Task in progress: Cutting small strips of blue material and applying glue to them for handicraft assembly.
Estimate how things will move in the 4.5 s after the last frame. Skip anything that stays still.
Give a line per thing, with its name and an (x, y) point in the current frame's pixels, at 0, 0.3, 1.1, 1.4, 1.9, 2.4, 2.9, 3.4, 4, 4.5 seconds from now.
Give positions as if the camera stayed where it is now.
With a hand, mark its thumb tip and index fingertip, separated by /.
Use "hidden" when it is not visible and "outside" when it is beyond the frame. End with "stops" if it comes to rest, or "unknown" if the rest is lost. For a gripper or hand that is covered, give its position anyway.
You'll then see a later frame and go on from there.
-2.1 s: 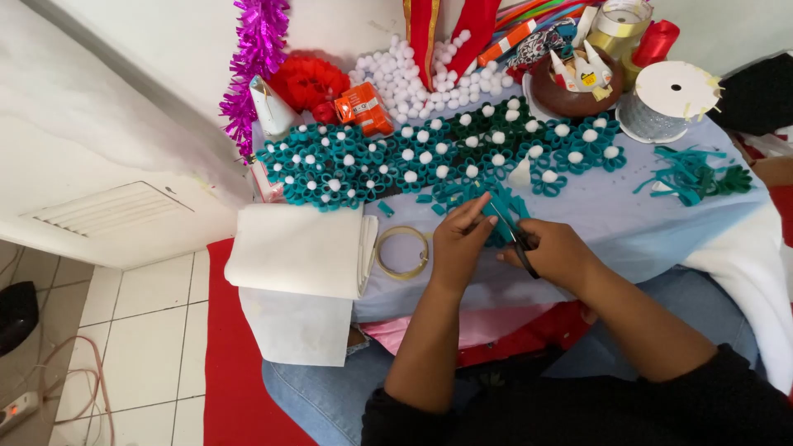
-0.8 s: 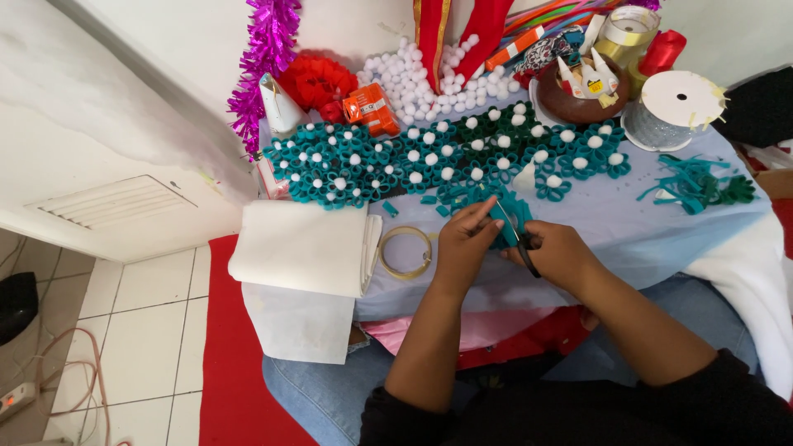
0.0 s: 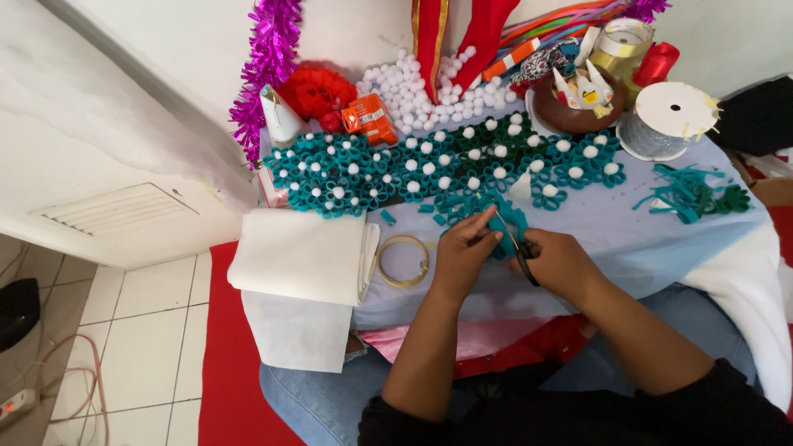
black-handled scissors: (518, 248) (520, 247) (523, 245) (522, 243) (520, 241) (550, 234) (554, 237) (537, 220) (538, 233) (541, 230)
left hand: (497, 237)/(490, 206) (494, 235)/(482, 200) (500, 234)/(498, 215) (503, 238)/(502, 219) (504, 240)/(501, 221) (496, 231)/(498, 214) (493, 226)/(485, 203) (515, 244)/(504, 208) (506, 232)/(506, 215) (505, 235)/(500, 209)
right hand: (504, 259)/(531, 266) (506, 257)/(527, 264) (507, 265)/(518, 258) (500, 257)/(518, 262) (506, 259)/(514, 259) (530, 248)/(532, 238) (537, 253)/(547, 226) (512, 234)/(517, 210) (516, 242)/(525, 223) (515, 244)/(523, 228)

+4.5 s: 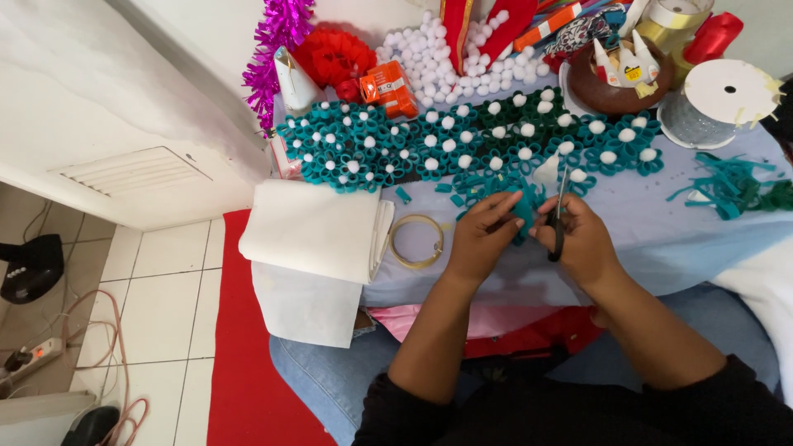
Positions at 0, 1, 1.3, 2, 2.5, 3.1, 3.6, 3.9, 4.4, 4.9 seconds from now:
black-handled scissors: (559, 217) (537, 246) (536, 246) (537, 247) (537, 247) (538, 233) (537, 230) (537, 225) stops
left hand: (520, 220)/(517, 192) (520, 221)/(504, 183) (518, 219)/(504, 182) (520, 221)/(506, 182) stops
right hand: (529, 230)/(540, 213) (514, 260)/(528, 262) (511, 260)/(528, 261) (514, 260)/(528, 262) (516, 264)/(529, 264) (522, 251)/(533, 243) (524, 249)/(534, 239) (516, 242)/(538, 213) (516, 235)/(537, 209) (516, 237)/(535, 216)

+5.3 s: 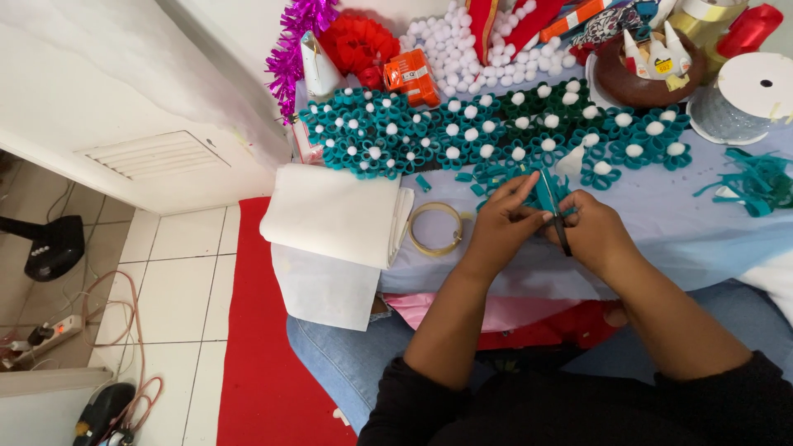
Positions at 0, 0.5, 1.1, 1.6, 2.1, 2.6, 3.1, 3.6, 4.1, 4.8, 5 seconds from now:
black-handled scissors: (558, 216) (649, 217) (771, 189) (604, 197) (569, 213) (565, 234) (554, 244) (553, 243) (551, 242) (574, 239) (559, 246)
teal felt piece: (545, 193) (539, 193) (535, 200) (543, 199) (541, 198) (541, 201) stops
left hand: (549, 216)/(536, 172) (546, 220)/(519, 156) (533, 208)/(539, 188) (537, 215)/(541, 180) (533, 199)/(536, 176) (538, 206)/(541, 181) (540, 215)/(540, 182) (539, 216)/(538, 181) (538, 218)/(538, 182) (532, 211)/(537, 182) (533, 212)/(534, 182)
right hand: (542, 232)/(559, 217) (618, 228)/(654, 210) (724, 189)/(774, 176) (571, 213)/(581, 175) (542, 225)/(551, 202) (539, 248)/(550, 243) (534, 254)/(544, 254) (536, 251)/(543, 255) (534, 253)/(540, 255) (551, 247)/(560, 245) (542, 256)/(550, 254)

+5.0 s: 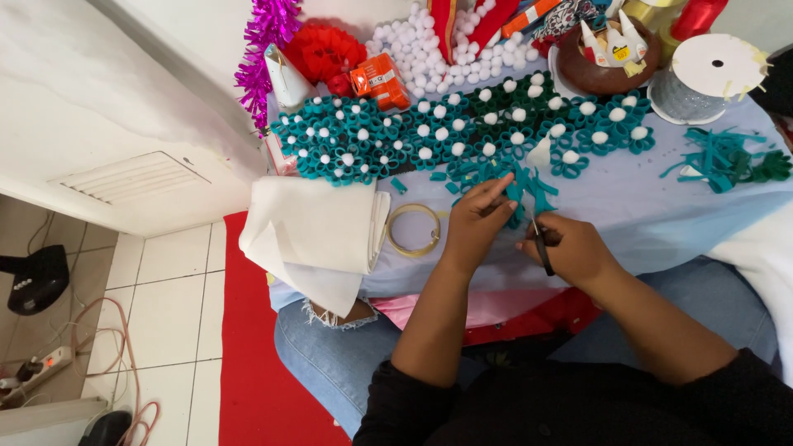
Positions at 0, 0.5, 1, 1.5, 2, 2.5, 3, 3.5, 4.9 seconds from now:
black-handled scissors: (538, 235) (532, 234) (533, 232) (570, 244) (551, 259) (643, 200) (622, 176) (637, 185) (637, 185)
small white glue bottle: (539, 155) (539, 155) (539, 155) (539, 155) (539, 155) (539, 155) (539, 155) (539, 155) (567, 144)
left hand: (509, 204)/(507, 174) (512, 206)/(510, 176) (514, 206)/(511, 176) (514, 198)/(511, 181) (522, 178)/(518, 148) (506, 255)/(518, 238) (550, 352)/(551, 351) (546, 346)/(543, 349) (540, 196)/(517, 198)
right hand: (522, 247)/(530, 243) (520, 246)/(523, 247) (518, 242)/(523, 243) (550, 256)/(553, 246) (537, 268)/(541, 253) (615, 215)/(657, 166) (647, 183)/(648, 165) (650, 177)/(645, 178) (571, 149)/(583, 131)

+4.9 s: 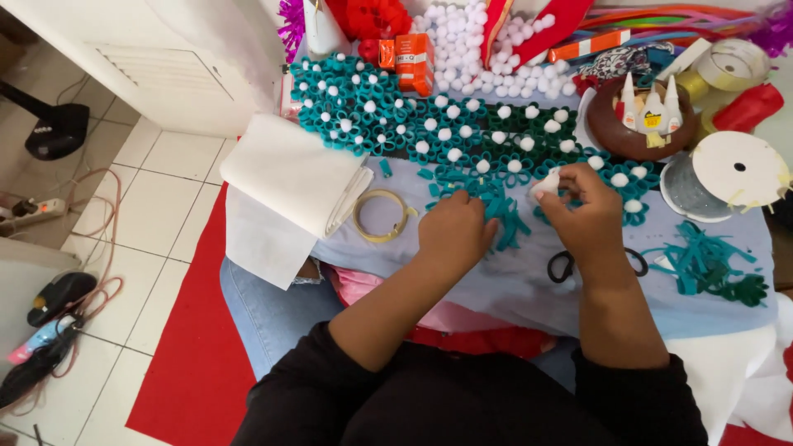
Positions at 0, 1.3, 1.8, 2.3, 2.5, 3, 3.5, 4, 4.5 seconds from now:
small white glue bottle: (546, 186) (511, 202) (519, 203) (516, 199) (520, 199) (498, 210) (507, 211) (489, 247) (461, 283)
small teal felt strip: (498, 206) (488, 208) (483, 218) (484, 212) (486, 213) (476, 211) (475, 212) (475, 197) (489, 161)
left hand: (492, 224)/(472, 217) (479, 219)/(480, 217) (466, 220)/(475, 211) (469, 224)/(480, 203) (466, 219)/(478, 207) (469, 212)/(475, 200) (461, 204)/(468, 206) (463, 192)/(459, 195) (472, 155)/(475, 145)
right hand: (537, 191)/(555, 177) (513, 204)/(512, 190) (516, 200)/(516, 190) (514, 199)/(515, 188) (522, 197)/(520, 186) (498, 214)/(496, 202) (504, 216)/(504, 203) (486, 268)/(484, 246) (453, 306)/(456, 292)

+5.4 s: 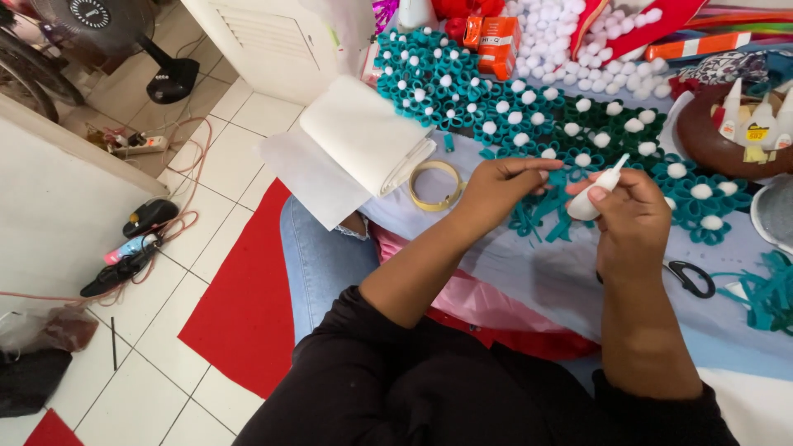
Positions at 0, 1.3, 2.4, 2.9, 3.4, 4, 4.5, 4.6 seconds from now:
small white glue bottle: (596, 193) (593, 190) (589, 202) (585, 203) (585, 204) (613, 191) (605, 184) (604, 185)
small teal felt strip: (556, 181) (562, 183) (556, 185) (554, 187) (555, 191) (547, 180) (484, 146) (475, 142)
left hand: (540, 177)/(556, 165) (564, 179)/(561, 162) (546, 181)/(549, 168) (545, 187)/(542, 168) (551, 193)/(548, 174) (544, 187)/(542, 170) (481, 152)/(480, 137) (469, 149)/(467, 137)
right hand: (597, 194)/(603, 176) (570, 190)/(573, 189) (565, 196)/(566, 194) (557, 198)/(563, 194) (555, 200)/(561, 196) (587, 184)/(594, 184) (594, 186)/(616, 182) (592, 190)/(614, 187)

